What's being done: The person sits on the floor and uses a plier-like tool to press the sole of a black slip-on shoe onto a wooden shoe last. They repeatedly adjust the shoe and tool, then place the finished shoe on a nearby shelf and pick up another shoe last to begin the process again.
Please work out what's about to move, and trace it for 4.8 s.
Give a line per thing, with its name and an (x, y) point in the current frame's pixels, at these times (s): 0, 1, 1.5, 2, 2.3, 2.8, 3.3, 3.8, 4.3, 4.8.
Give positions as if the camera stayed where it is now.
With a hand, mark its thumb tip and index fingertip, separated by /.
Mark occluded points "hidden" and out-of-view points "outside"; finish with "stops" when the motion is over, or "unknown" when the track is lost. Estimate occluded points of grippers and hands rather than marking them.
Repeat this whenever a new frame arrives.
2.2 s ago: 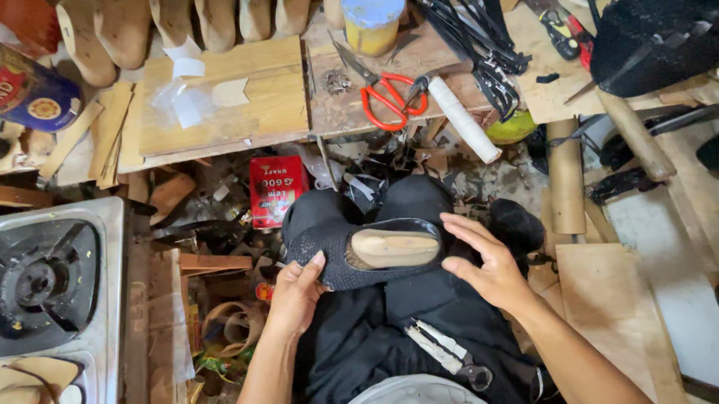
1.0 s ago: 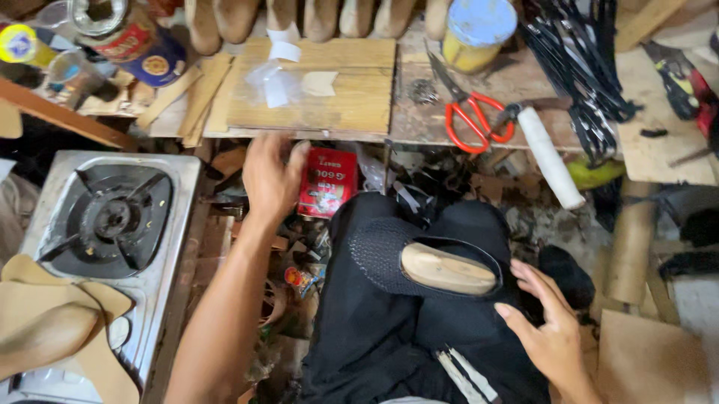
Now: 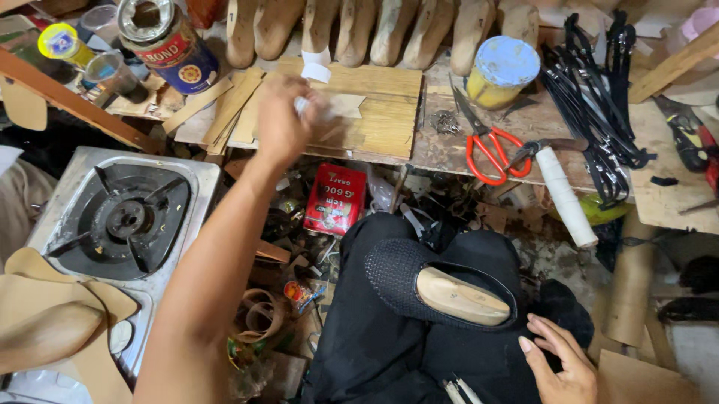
black knit slip-on shoe upper: (402, 278) (402, 278) (402, 278) (402, 278) (402, 278) (405, 280) (481, 318) (477, 329) (449, 317) (393, 288)
small clear plastic sheet: hidden (310, 98) (461, 276) (453, 346) (458, 349) (501, 334) (536, 342) (532, 340) (528, 333) hidden
left hand: (322, 92)/(317, 90) (314, 65)/(324, 68) (430, 270)/(436, 266) (444, 344)/(450, 337) (447, 347)/(452, 341) (382, 273)/(365, 255) (432, 316)/(426, 319) (438, 333)/(435, 335) (400, 313)/(396, 316) (349, 271)/(347, 277)
right hand: (524, 342)/(532, 318) (529, 336)/(536, 312) (504, 339)/(513, 304) (470, 351)/(467, 333) (469, 356)/(470, 348) (524, 347)/(523, 343) (570, 350)/(569, 352) (547, 348)/(553, 357) (543, 335)/(551, 340) (510, 326)/(511, 306)

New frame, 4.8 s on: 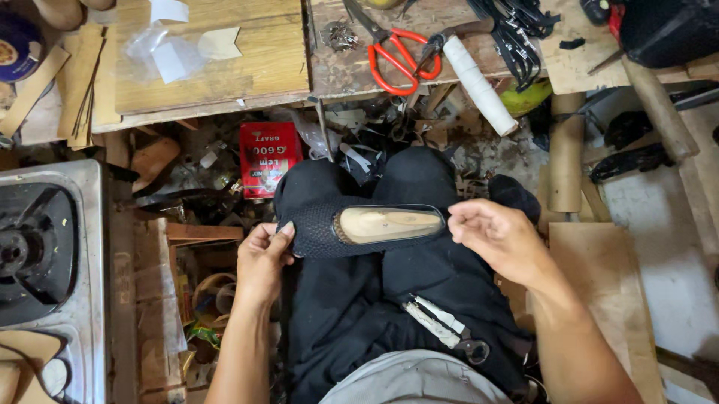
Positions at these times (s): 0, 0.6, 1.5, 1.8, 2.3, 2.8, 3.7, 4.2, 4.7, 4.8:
black knit slip-on shoe upper: (328, 230) (338, 222) (336, 231) (345, 231) (347, 237) (354, 243) (380, 231) (388, 239) (367, 238) (370, 237)
wooden shoe last: (380, 224) (391, 218) (390, 234) (391, 243) (403, 254) (413, 262) (456, 254) (442, 270) (442, 242) (443, 233)
left hand: (289, 227)/(289, 233) (297, 221)/(295, 224) (287, 241)/(279, 247) (280, 249)/(272, 255) (289, 255)/(282, 261) (287, 250)/(282, 253) (305, 251)/(303, 252) (301, 257)/(299, 250) (319, 251)/(313, 254) (323, 245)/(318, 252)
right hand: (451, 230)/(449, 211) (441, 232)/(448, 214) (449, 248)/(451, 226) (467, 256)/(457, 222) (469, 254)/(468, 225) (483, 280)/(480, 249) (533, 252)/(524, 229) (516, 250)/(508, 235) (521, 232)/(503, 207) (512, 220)/(502, 200)

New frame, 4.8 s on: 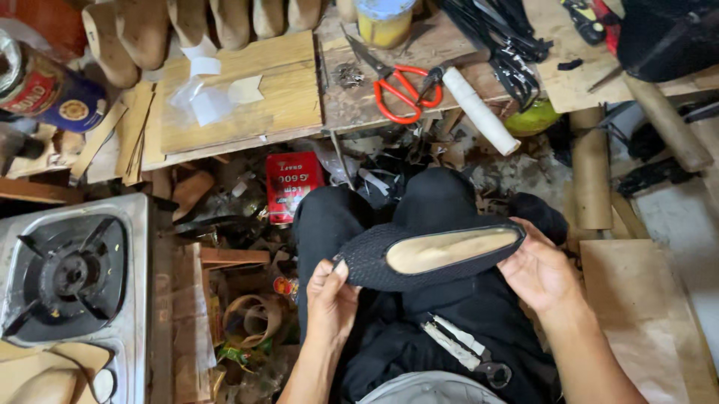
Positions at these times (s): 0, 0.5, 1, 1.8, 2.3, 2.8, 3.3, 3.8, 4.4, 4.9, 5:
black knit slip-on shoe upper: (382, 257) (404, 255) (429, 250) (396, 294) (382, 274) (389, 273) (391, 276) (395, 273) (405, 281) (409, 287) (410, 289)
wooden shoe last: (443, 250) (452, 242) (465, 216) (400, 298) (387, 277) (393, 277) (396, 279) (397, 276) (407, 285) (411, 297) (414, 302)
pincer pliers with white-wrapped handles: (465, 350) (465, 350) (465, 350) (465, 350) (451, 332) (478, 302) (468, 299) (459, 312) (526, 299) (454, 288) (451, 289)
left hand: (340, 266)/(336, 273) (366, 263)/(360, 272) (402, 278)/(398, 278) (388, 268)/(390, 242) (363, 232)/(362, 215) (376, 234)/(373, 214) (381, 234)/(379, 214) (382, 233)/(381, 212) (397, 249)/(396, 223) (405, 259)/(404, 230) (408, 263)/(409, 232)
right hand: (524, 238)/(513, 218) (440, 286)/(448, 273) (434, 264)/(443, 247) (399, 278)/(397, 257) (448, 351)/(443, 308) (480, 294)/(497, 260) (492, 317)/(480, 280) (490, 332)/(476, 316) (515, 294)/(480, 233) (452, 292)/(437, 292) (449, 287)/(438, 291)

